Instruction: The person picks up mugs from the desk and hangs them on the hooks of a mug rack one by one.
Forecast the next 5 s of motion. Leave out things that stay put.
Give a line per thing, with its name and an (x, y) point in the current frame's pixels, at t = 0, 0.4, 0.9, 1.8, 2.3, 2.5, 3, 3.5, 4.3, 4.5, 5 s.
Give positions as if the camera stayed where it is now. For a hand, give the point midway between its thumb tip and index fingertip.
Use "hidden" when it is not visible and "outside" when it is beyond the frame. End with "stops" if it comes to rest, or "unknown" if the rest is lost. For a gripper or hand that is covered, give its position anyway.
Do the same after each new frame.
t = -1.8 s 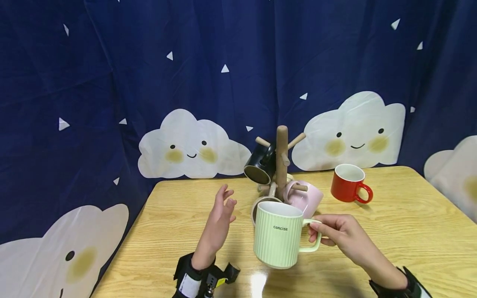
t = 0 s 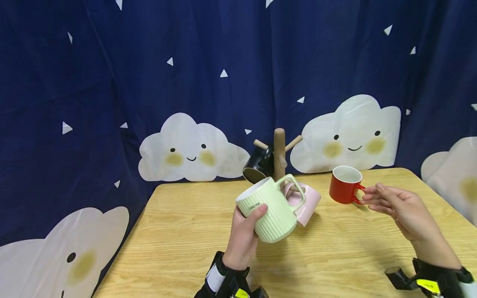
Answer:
pale green ribbed mug: (268, 210) (269, 191) (271, 188) (274, 188) (285, 189) stops
left hand: (264, 198) (264, 181) (267, 177) (263, 178) (259, 180) (254, 178) (217, 181) (225, 197) (229, 217) stops
right hand: (374, 189) (369, 191) (365, 192) (360, 195) (358, 195) (358, 196) (361, 194) (360, 195) (348, 199) (335, 169) (279, 134)

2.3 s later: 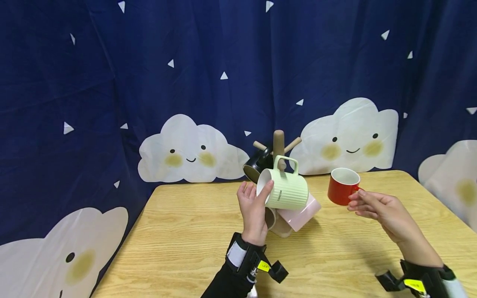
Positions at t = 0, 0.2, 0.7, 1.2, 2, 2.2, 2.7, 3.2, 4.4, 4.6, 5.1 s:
pale green ribbed mug: (284, 190) (284, 189) (283, 189) (283, 189) (283, 189) (283, 189) (283, 189) (283, 189) (264, 185) stops
left hand: (258, 181) (253, 179) (216, 181) (224, 198) (228, 217) (228, 218) (229, 218) (231, 218) (225, 216) stops
right hand: (356, 196) (356, 197) (359, 196) (358, 196) (346, 200) (333, 170) (278, 135) (276, 139) (277, 138) (277, 140) (276, 143)

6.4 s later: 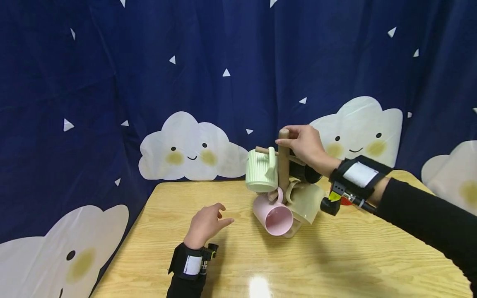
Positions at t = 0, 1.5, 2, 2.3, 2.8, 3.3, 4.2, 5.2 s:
red mug with white interior: (345, 200) (345, 200) (345, 200) (345, 200) (349, 188) (358, 173) (309, 230) (272, 233)
left hand: (231, 216) (233, 217) (232, 216) (233, 217) (233, 217) (232, 216) (254, 207) (278, 212)
right hand: (279, 138) (276, 138) (305, 134) (359, 165) (365, 194) (383, 182) (342, 227) (301, 222)

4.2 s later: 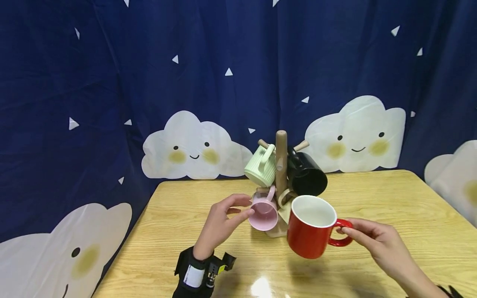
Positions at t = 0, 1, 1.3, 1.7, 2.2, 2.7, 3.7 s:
red mug with white interior: (312, 227) (276, 228) (277, 230) (265, 222) (257, 195) (265, 184) (271, 185)
left hand: (256, 205) (280, 211) (284, 213) (272, 206) (255, 184) (260, 173) (267, 178)
right hand: (344, 226) (302, 220) (304, 219) (372, 179) (395, 176) (385, 180) (367, 185)

